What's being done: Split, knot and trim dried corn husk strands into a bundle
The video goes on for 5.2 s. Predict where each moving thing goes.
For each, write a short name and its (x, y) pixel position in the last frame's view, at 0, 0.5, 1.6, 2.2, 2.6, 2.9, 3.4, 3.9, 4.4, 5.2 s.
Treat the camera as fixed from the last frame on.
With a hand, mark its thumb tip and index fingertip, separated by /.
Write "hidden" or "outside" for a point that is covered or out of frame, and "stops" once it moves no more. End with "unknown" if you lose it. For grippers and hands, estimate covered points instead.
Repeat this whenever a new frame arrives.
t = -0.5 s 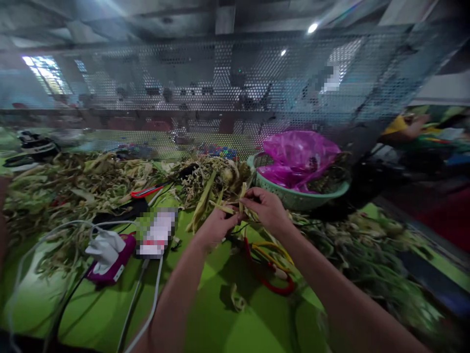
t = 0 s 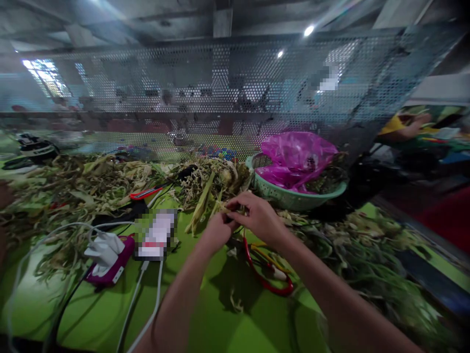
knotted bundle of corn husk strands: (228, 212) (241, 205) (228, 203) (224, 199) (221, 198) (224, 199) (220, 203) (236, 206) (244, 210) (246, 214)
left hand: (248, 220)/(245, 220) (257, 223)/(254, 229) (229, 200)/(232, 201) (223, 198)/(223, 192) (223, 198)/(224, 194) (220, 198)/(224, 193) (220, 199)/(222, 198) (232, 202)/(239, 202) (246, 217)/(245, 219) (246, 219)/(246, 220)
right hand: (233, 211)/(230, 208) (240, 199)/(241, 201) (241, 199)/(242, 204) (226, 211)/(231, 206) unknown

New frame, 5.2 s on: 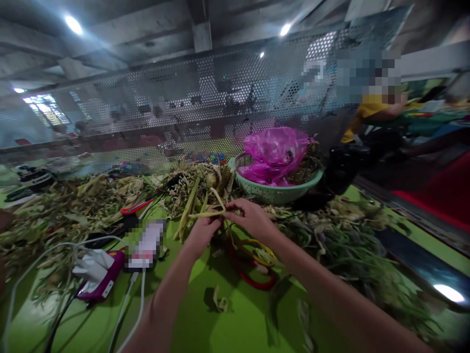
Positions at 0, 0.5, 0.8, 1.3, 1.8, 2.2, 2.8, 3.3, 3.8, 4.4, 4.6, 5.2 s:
knotted bundle of corn husk strands: (224, 214) (228, 212) (222, 212) (220, 213) (224, 215) (226, 214) (222, 218) (223, 212) (220, 214) (215, 212) stops
left hand: (224, 219)/(225, 220) (229, 220)/(230, 214) (224, 214)/(226, 210) (221, 213)/(222, 215) (223, 215)/(226, 218) (228, 218)/(229, 223) (237, 227)/(239, 226) (221, 211)/(225, 213) (220, 211)/(220, 213) (216, 209)/(216, 206) (218, 214)/(218, 210) (215, 211)/(216, 205)
right hand: (226, 213)/(225, 209) (227, 211)/(228, 214) (229, 215)/(219, 209) (227, 215)/(218, 210) (225, 212)/(227, 213) (229, 209)/(231, 213) (227, 218)/(224, 217) (231, 204)/(229, 206) (229, 211)/(231, 213) (221, 227)/(225, 232) (219, 224)/(215, 214) (223, 216)/(217, 213)

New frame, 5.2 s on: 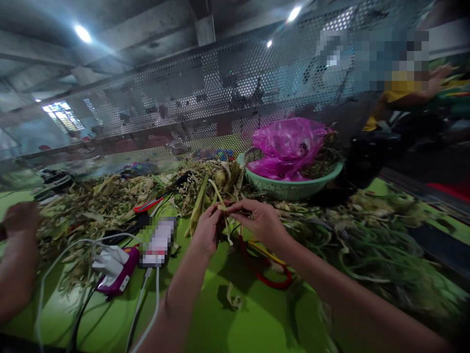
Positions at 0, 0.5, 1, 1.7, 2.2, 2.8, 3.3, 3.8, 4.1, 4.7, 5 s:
knotted bundle of corn husk strands: (225, 210) (224, 208) (226, 209) (225, 207) (218, 206) (237, 203) (231, 203) (235, 206) (232, 208) (230, 208) (229, 210)
left hand: (226, 208)/(226, 203) (227, 207)/(227, 203) (231, 209)/(230, 203) (228, 207)/(226, 206) (220, 205)/(219, 203) (239, 218)/(243, 215) (229, 208)/(232, 212) (234, 213)/(238, 213) (236, 212)/(235, 211) (232, 209)/(231, 211) (237, 214)/(235, 215)
right hand: (234, 214)/(228, 211) (236, 218)/(225, 211) (232, 214)/(231, 214) (236, 211)/(234, 209) (241, 206)/(239, 202) (238, 207)/(237, 205) (236, 205)/(238, 202) (239, 203)/(241, 201) (235, 208)/(236, 205) (238, 202)/(239, 203) (235, 211)/(232, 210)

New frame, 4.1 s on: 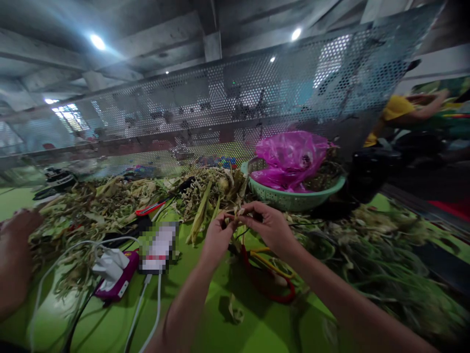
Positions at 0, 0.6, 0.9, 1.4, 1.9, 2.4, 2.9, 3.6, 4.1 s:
knotted bundle of corn husk strands: (236, 217) (234, 216) (232, 219) (237, 223) (236, 223) (234, 227) (236, 220) (236, 225) (240, 220)
left hand: (239, 221)/(238, 219) (236, 218)/(234, 219) (240, 223)/(238, 223) (237, 229)/(237, 224) (239, 229)/(238, 225) (239, 235)/(239, 230) (242, 225)/(238, 226) (243, 232)/(241, 231) (239, 225)/(242, 235)
right hand: (240, 217)/(240, 214) (243, 211)/(243, 212) (239, 220)/(235, 218) (243, 226)/(241, 226) (246, 224)/(242, 226) (243, 227)/(236, 225) (242, 218)/(241, 213) (238, 225)/(240, 223) (244, 212)/(248, 214)

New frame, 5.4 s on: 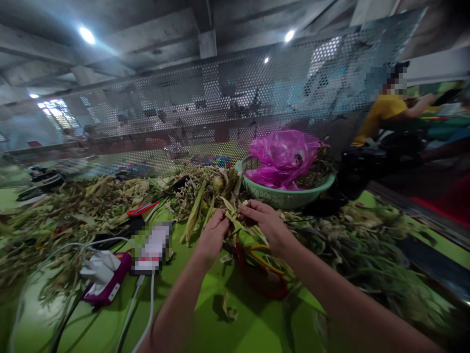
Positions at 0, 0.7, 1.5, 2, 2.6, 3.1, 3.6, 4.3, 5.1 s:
left hand: (232, 217)/(239, 214) (227, 214)/(230, 216) (234, 221)/(242, 215) (240, 221)/(246, 216) (240, 230)/(247, 230) (234, 219)/(236, 216) (234, 219)/(236, 214) (241, 224)/(246, 218) (221, 210)/(225, 213)
right hand: (239, 207)/(243, 215) (233, 211)/(237, 223) (237, 210)/(238, 211) (241, 205)/(246, 212) (237, 216)/(238, 216) (242, 205)/(241, 198) (238, 211)/(242, 217) (237, 212)/(238, 212) (233, 220)/(232, 219)

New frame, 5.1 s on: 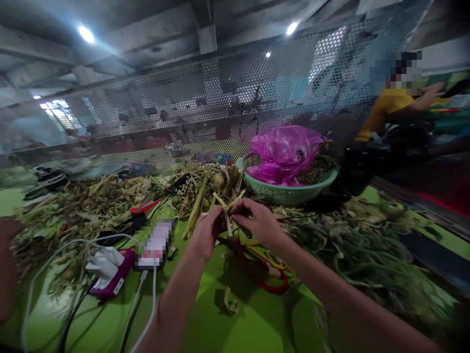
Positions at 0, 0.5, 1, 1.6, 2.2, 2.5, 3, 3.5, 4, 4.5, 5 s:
knotted bundle of corn husk strands: (227, 210) (227, 210) (225, 212) (231, 211) (237, 216) (238, 216) (234, 218) (229, 212) stops
left hand: (221, 207)/(225, 210) (225, 209)/(226, 206) (225, 210)/(223, 208) (233, 214)/(232, 210) (241, 225)/(239, 218) (241, 224)/(240, 213) (243, 223)/(242, 225) (228, 211)/(229, 209) (232, 212)/(233, 211) (230, 213)/(231, 214) (226, 209)/(229, 209)
right hand: (233, 216)/(233, 215) (231, 217)/(240, 221) (229, 224)/(239, 234) (234, 208)/(235, 216) (238, 206)/(241, 208) (239, 206)/(238, 208) (236, 213)/(238, 211) (230, 220)/(234, 222) (235, 223)/(234, 222) (231, 217)/(232, 221) (231, 214)/(230, 214)

